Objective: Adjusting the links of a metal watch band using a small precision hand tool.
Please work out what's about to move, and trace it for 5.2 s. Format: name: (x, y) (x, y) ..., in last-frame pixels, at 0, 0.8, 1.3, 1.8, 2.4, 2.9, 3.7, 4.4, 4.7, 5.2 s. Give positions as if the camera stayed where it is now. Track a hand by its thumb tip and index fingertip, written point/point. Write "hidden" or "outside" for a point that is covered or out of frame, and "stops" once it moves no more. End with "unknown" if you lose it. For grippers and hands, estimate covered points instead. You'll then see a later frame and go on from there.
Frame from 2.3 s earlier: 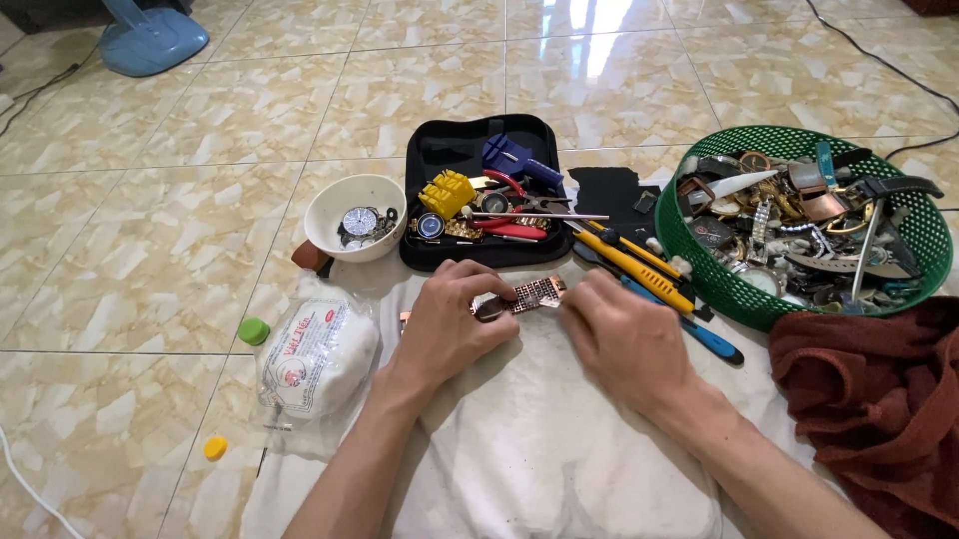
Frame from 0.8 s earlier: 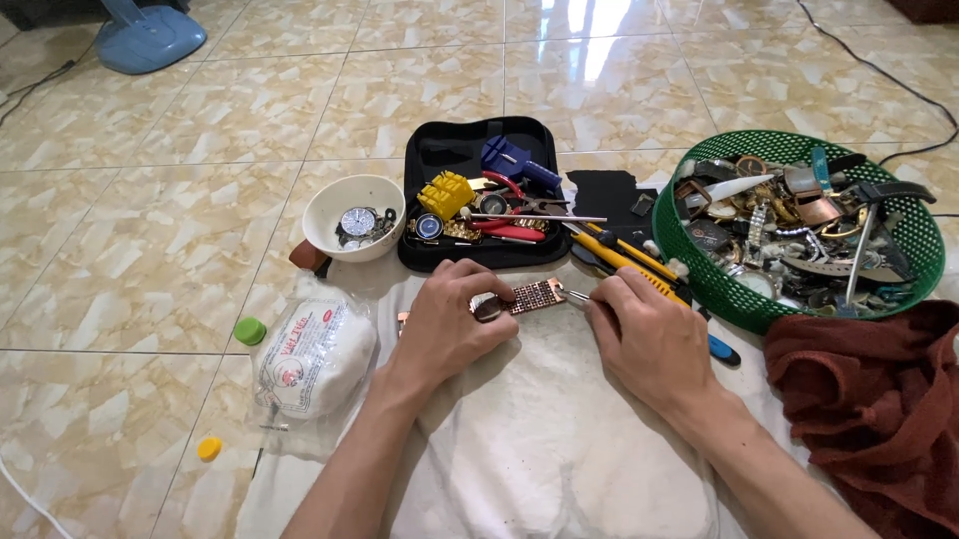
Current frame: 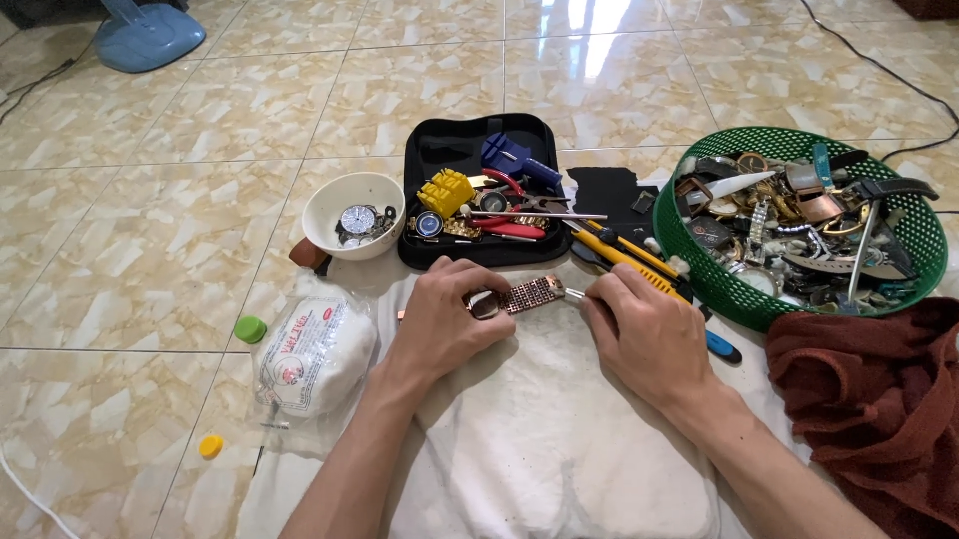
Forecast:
small metal tweezers: (584, 298) (582, 280) (581, 279) (548, 301) (539, 302) (544, 298) (547, 295) (552, 294) (556, 295) (540, 302)
left hand: (507, 316)/(510, 290) (506, 318)/(509, 290) (508, 319)/(509, 289) (505, 317)/(488, 290) (512, 314)/(494, 293) stops
right hand: (591, 299)/(594, 301) (587, 282)/(590, 288) (585, 279)/(591, 284) (548, 299)/(551, 304) (542, 298)/(542, 297) (544, 299)/(548, 304) (545, 302)/(550, 308) (553, 296)/(559, 303) (556, 298)/(561, 309) (543, 308)/(544, 314)

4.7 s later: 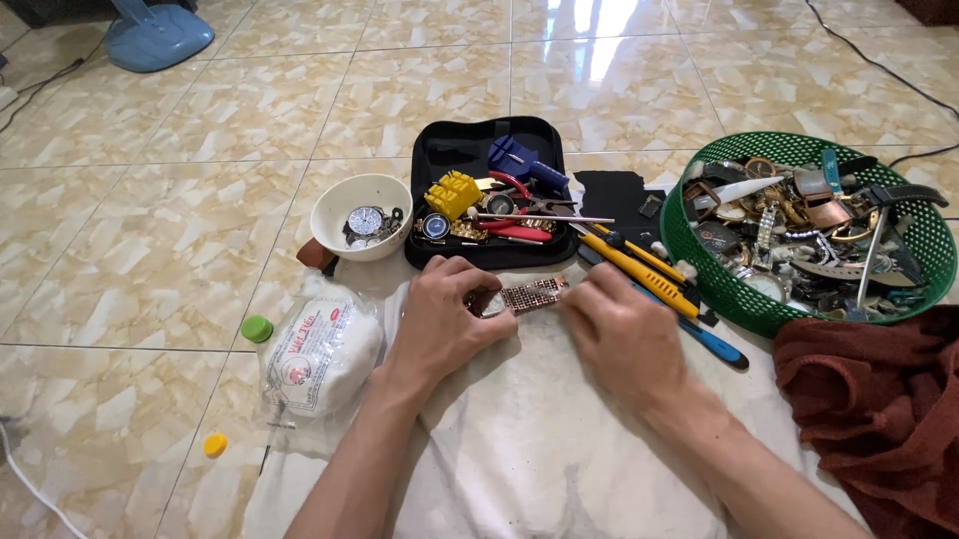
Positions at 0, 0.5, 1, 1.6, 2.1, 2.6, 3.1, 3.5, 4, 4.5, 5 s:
small metal tweezers: (560, 296) (545, 303) (541, 311) (569, 305) (575, 305) (573, 307) (576, 302) (580, 302) (581, 296) (567, 300) (540, 309)
right hand: (561, 300)/(566, 311) (547, 309)/(548, 315) (544, 311)/(546, 321) (572, 311)/(577, 320) (580, 313)/(583, 317) (575, 313)/(584, 320) (578, 305)/(587, 317) (583, 312)/(589, 313) (583, 302)/(593, 307) (571, 302)/(572, 315) (538, 318)/(548, 321)

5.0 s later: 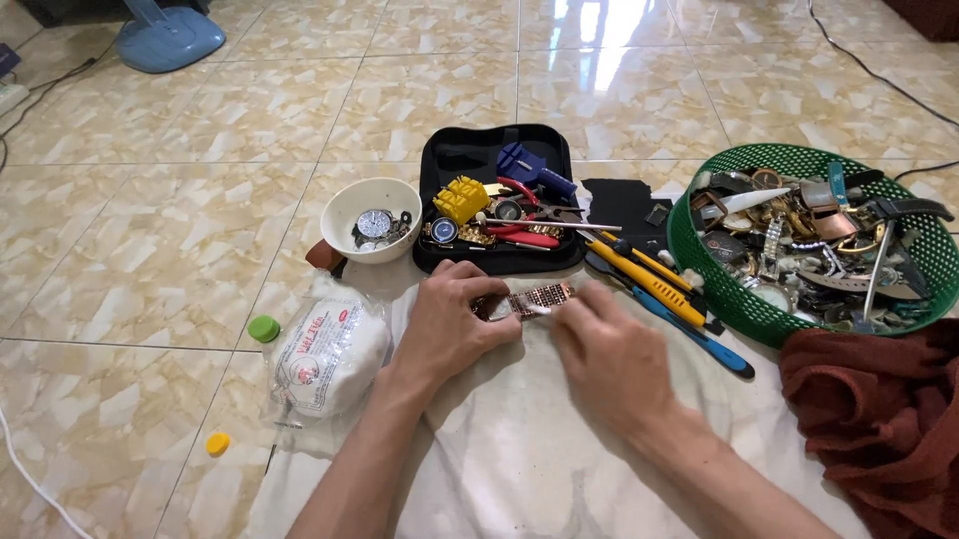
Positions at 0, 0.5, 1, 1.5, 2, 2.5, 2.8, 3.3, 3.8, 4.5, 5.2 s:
small metal tweezers: (548, 311) (545, 314) (546, 320) (539, 325) (534, 308) (540, 306) (555, 316) (564, 309) (569, 310) (569, 303) (574, 301)
left hand: (523, 319)/(509, 297) (527, 321)/(510, 294) (524, 319)/(509, 294) (514, 323)/(497, 295) (523, 322)/(499, 299) (519, 323)/(497, 298) (518, 321)/(498, 296) (523, 321)/(499, 295) (519, 321)/(527, 307) (518, 322)/(506, 296) (526, 319)/(507, 288)
right hand: (547, 321)/(557, 324) (547, 320)/(549, 332) (553, 325)/(553, 331) (547, 339)/(548, 339) (537, 314)/(534, 320) (547, 306)/(545, 317) (558, 327)/(563, 333) (569, 312)/(571, 319) (566, 317)/(568, 312) (575, 306)/(572, 304) (583, 304)/(580, 304)

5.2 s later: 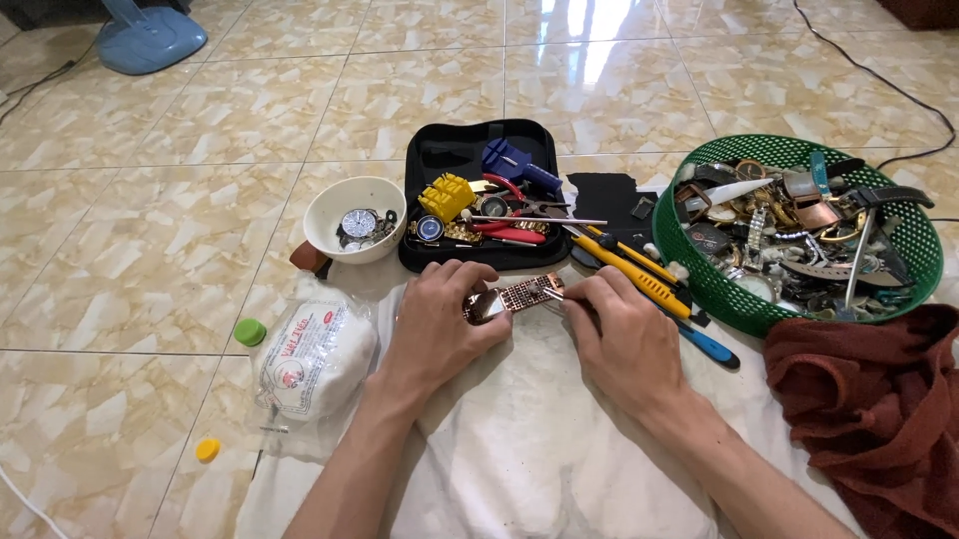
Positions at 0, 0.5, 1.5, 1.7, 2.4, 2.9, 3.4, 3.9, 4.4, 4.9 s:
rose-gold metal wristwatch: (487, 304) (487, 315) (497, 329) (489, 317) (488, 308) stops
small metal tweezers: (562, 298) (560, 293) (566, 289) (568, 296) (552, 298) (541, 303) (538, 301) (533, 308) stops
left hand: (515, 316)/(495, 286) (516, 315)/(465, 288) (511, 356)/(500, 321) (510, 332)/(476, 311) (511, 323)/(484, 309) stops
right hand: (570, 301)/(568, 300) (567, 299)/(567, 296) (573, 295)/(569, 290) (567, 300)/(564, 298) (559, 298)/(562, 306) (542, 302)/(547, 306) (541, 299)/(542, 309) (538, 307)/(540, 309) stops

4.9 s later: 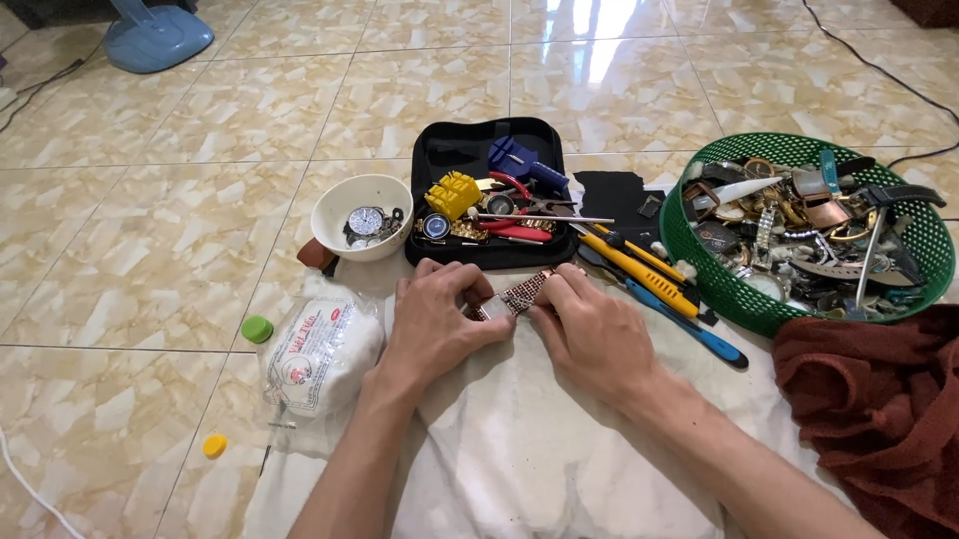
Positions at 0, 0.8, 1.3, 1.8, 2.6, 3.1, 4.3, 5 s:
small metal tweezers: (532, 304) (533, 306) (543, 313) (543, 305) (540, 305) (548, 307) (551, 293) (536, 299)
left hand: (515, 324)/(489, 306) (513, 323)/(501, 304) (516, 322)/(494, 304) (515, 318)/(496, 306) (517, 320)/(497, 304) (512, 318)/(495, 303) (513, 322)/(501, 292) (513, 323)/(496, 288)
right hand: (537, 304)/(540, 308) (538, 304)/(536, 305) (550, 308)/(549, 313) (547, 306)/(551, 307) (542, 304)/(550, 307) (556, 308)/(559, 310) (548, 299)/(560, 305) (537, 299)/(540, 312)

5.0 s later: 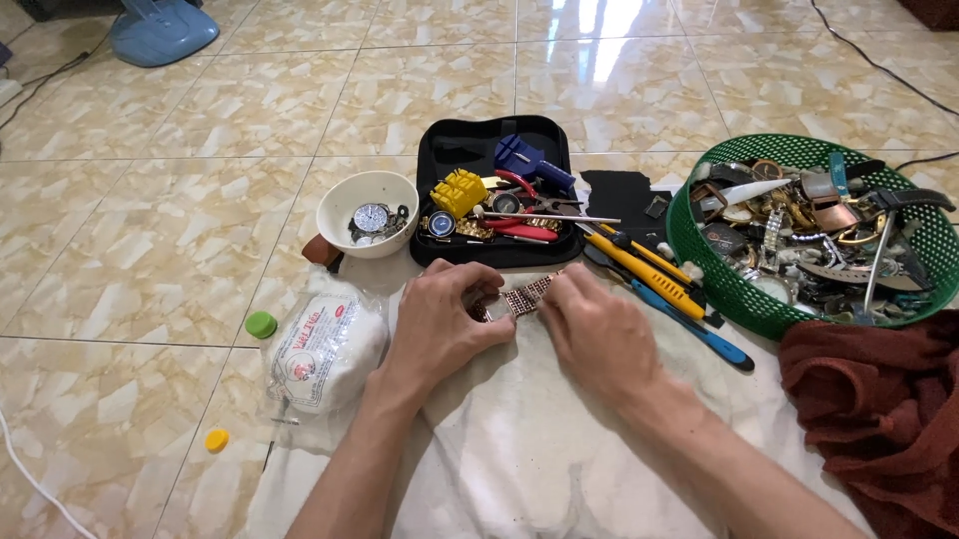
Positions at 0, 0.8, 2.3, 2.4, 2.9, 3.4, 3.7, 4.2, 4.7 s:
small metal tweezers: (542, 299) (548, 305) (534, 298) (535, 305) (543, 315) (555, 314) (570, 298) (577, 289) (571, 298)
right hand: (544, 300)/(546, 313) (546, 305)/(551, 308) (536, 298)/(540, 302) (539, 303)/(543, 306) (546, 315)/(549, 319) (560, 312)/(564, 319) (575, 298)/(578, 304) (579, 289)/(585, 298) (571, 301)/(581, 305)

